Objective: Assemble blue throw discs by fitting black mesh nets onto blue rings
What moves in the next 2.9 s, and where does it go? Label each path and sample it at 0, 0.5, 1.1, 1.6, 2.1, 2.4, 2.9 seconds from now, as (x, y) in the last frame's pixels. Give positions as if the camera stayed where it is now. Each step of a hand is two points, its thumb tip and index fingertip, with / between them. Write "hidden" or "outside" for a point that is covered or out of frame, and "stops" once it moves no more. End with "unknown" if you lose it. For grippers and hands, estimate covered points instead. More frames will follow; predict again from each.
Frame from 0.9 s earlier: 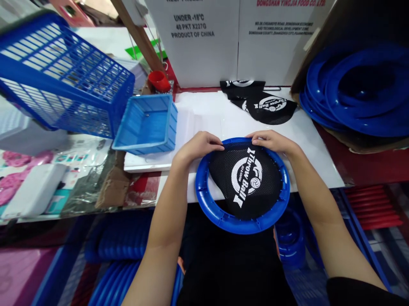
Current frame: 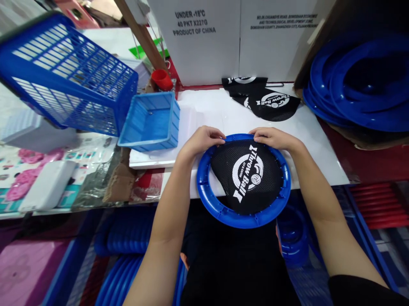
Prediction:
blue plastic ring with pegs: (243, 181) (245, 181) (252, 174) (249, 167) (244, 166) (243, 166) (242, 169)
black mesh net with Throw Ball logo: (246, 176) (248, 176) (252, 172) (250, 168) (246, 166) stops
left hand: (224, 142)/(227, 142) (225, 142)/(225, 142) (225, 143)/(228, 140) (235, 144)/(233, 144) (238, 148)/(239, 145) (241, 153)/(240, 147) (240, 148)/(238, 147)
right hand: (254, 140)/(256, 145) (254, 140)/(256, 144) (257, 142)/(256, 145) (257, 142)/(257, 143) (248, 150)/(245, 144) (247, 153)/(244, 147) (242, 149)/(245, 148)

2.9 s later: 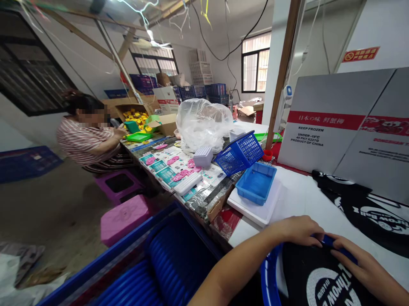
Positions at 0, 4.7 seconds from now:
blue plastic ring with pegs: (320, 279) (328, 298)
black mesh net with Throw Ball logo: (326, 282) (335, 301)
left hand: (323, 247)/(319, 243) (326, 254)/(349, 262)
right hand: (330, 252)/(328, 250) (343, 254)/(335, 254)

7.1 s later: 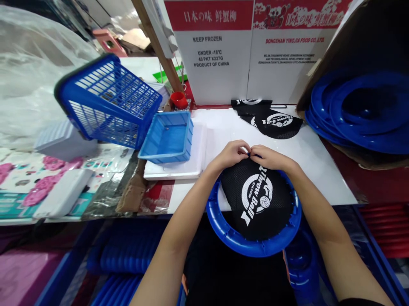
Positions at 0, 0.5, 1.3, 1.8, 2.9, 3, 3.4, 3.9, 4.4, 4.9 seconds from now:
blue plastic ring with pegs: (254, 206) (253, 205) (257, 208) (256, 208) (251, 201) (251, 201) (251, 201) (259, 194) (256, 192) (252, 189)
black mesh net with Throw Ball logo: (256, 197) (256, 197) (261, 202) (260, 203) (251, 199) (251, 199) (252, 199) (259, 193) (256, 190) (252, 186)
left hand: (246, 156)/(250, 153) (244, 155)/(248, 157) (245, 161)/(245, 163) (244, 162)/(244, 163) (247, 169)/(242, 172) (249, 169)/(244, 172) (244, 180)/(239, 176) (248, 165)/(250, 166) (245, 156)/(246, 156) (242, 166)/(237, 163)
right hand: (250, 157)/(252, 161) (251, 158)/(253, 161) (248, 162)/(248, 163) (246, 159)/(248, 162) (263, 158)/(267, 161) (257, 168)/(259, 168) (256, 173)/(255, 170) (268, 161)/(270, 161) (265, 156)/(267, 157) (265, 155)/(266, 155)

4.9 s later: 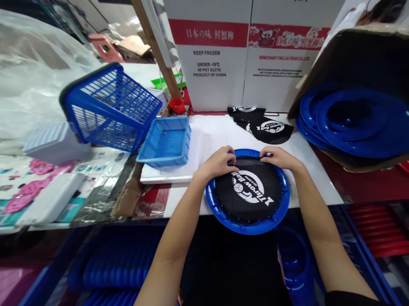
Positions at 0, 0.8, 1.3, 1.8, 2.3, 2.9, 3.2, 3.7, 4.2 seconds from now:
left hand: (238, 170)/(233, 167) (234, 170)/(228, 168) (231, 162)/(231, 162) (228, 157)/(229, 158) (226, 157)/(229, 155) (228, 154)/(229, 153) (227, 153)/(228, 153) (232, 150)/(230, 154) (241, 169)/(239, 163)
right hand: (260, 159)/(260, 159) (260, 158)/(259, 159) (262, 157)/(260, 158) (261, 156)/(259, 158) (260, 155)/(257, 158) (262, 157)/(260, 159) (263, 157)/(260, 160) (261, 157)/(259, 159) (250, 163)/(245, 163)

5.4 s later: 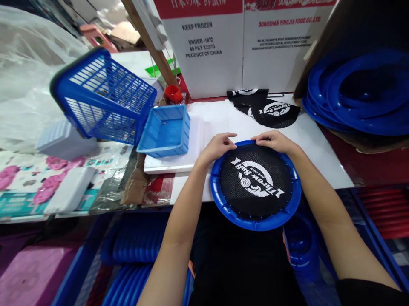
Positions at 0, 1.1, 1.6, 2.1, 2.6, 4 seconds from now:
left hand: (236, 147)/(239, 137) (234, 146)/(238, 139) (233, 145)/(239, 142) (242, 146)/(245, 148) (241, 141)/(245, 140) (238, 145)/(247, 145)
right hand: (255, 145)/(255, 145) (256, 143)/(257, 147) (256, 144)/(257, 148) (248, 148)/(248, 148) (249, 141)/(248, 144) (247, 141)/(248, 143)

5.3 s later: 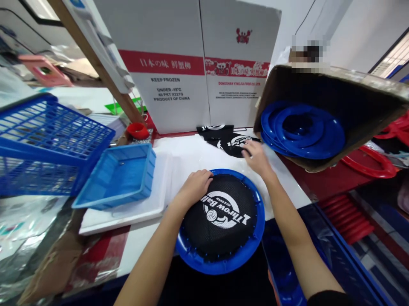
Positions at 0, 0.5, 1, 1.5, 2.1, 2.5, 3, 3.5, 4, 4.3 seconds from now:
blue plastic ring with pegs: (220, 221) (215, 208) (217, 205) (214, 207) (218, 208) (217, 221) (203, 225) (201, 236) (201, 253) (197, 242)
black mesh net with Throw Ball logo: (220, 214) (216, 203) (217, 201) (214, 202) (216, 205) (217, 210) (201, 209) (201, 229) (199, 227) (199, 236)
smooth blue plastic cover ring: (308, 130) (301, 131) (283, 125) (225, 123) (213, 211) (194, 242) (163, 262) (187, 234) (178, 262) (192, 244)
left hand: (210, 178)/(213, 178) (203, 179)/(205, 175) (219, 261)/(227, 261) (222, 250)/(221, 239) (221, 273)/(216, 243) (214, 281)/(210, 237) (194, 280)/(167, 231) (190, 303)/(166, 243) outside/(165, 251) (146, 285)/(164, 246)
right hand: (244, 152)/(240, 148) (280, 145)/(276, 137) (266, 140)/(261, 135) (265, 175)/(266, 160) (257, 207)/(255, 200) (267, 214)/(278, 224) (254, 254)/(236, 236) (252, 257)/(229, 234) (244, 279)/(215, 260) (246, 259)/(220, 250)

